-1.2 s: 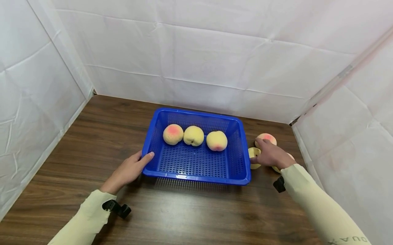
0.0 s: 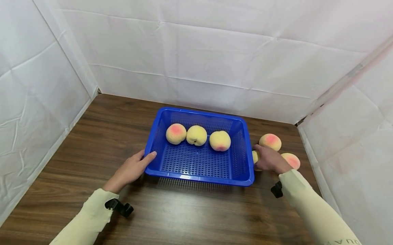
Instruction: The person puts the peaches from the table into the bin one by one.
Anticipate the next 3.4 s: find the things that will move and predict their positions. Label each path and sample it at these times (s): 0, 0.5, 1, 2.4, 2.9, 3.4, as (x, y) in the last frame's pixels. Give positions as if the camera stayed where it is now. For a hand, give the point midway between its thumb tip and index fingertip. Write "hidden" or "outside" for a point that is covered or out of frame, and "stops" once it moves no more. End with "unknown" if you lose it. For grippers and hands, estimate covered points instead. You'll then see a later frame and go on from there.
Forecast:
yellow peach: (259, 159) (262, 160) (271, 154) (256, 145) (240, 145) (224, 147)
right hand: (252, 156) (255, 157) (265, 151) (250, 144) (236, 144) (220, 146)

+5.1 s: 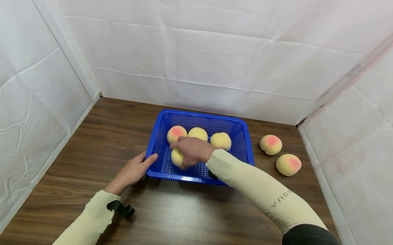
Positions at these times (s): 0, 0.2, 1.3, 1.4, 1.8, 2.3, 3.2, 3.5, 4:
yellow peach: (181, 157) (179, 158) (175, 162) stops
right hand: (178, 157) (176, 159) (173, 163) (172, 163) (172, 162) (171, 162) (175, 158) (179, 159) (190, 158)

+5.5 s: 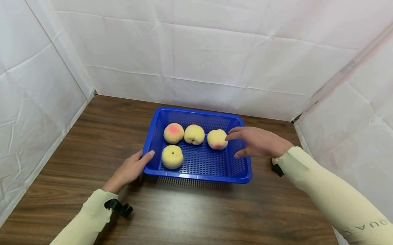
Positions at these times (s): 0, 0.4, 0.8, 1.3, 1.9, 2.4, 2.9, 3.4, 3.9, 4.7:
right hand: (231, 148) (246, 146) (260, 143) (271, 138) (279, 145) (274, 156) (273, 156) (274, 156) (276, 156) (279, 155)

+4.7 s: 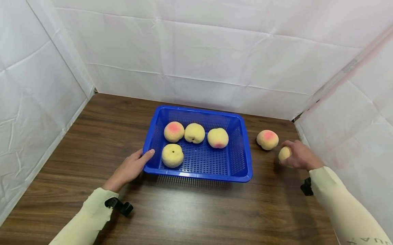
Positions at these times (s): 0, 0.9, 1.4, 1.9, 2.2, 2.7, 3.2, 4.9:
yellow peach with pink blush: (289, 155) (294, 152) (296, 151) (297, 150) (296, 149) (293, 148) (291, 147) (283, 144)
right hand: (279, 154) (284, 153) (285, 151) (287, 151) (286, 150) (283, 148) (281, 148) (273, 145)

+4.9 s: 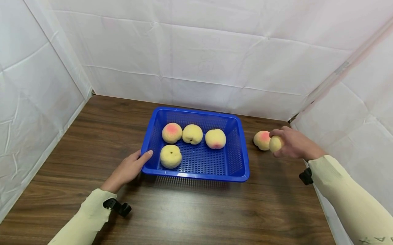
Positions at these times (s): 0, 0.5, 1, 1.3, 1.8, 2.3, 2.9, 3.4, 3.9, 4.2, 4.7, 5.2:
yellow peach with pink blush: (279, 144) (277, 144) (275, 143) (273, 142) (271, 142) (268, 142) (264, 141) (262, 140) (259, 140) (258, 139) (256, 138) (252, 138)
right hand: (270, 145) (268, 145) (266, 144) (264, 144) (262, 144) (260, 143) (257, 142) (255, 142) (252, 141) (251, 141) (249, 141) (246, 140)

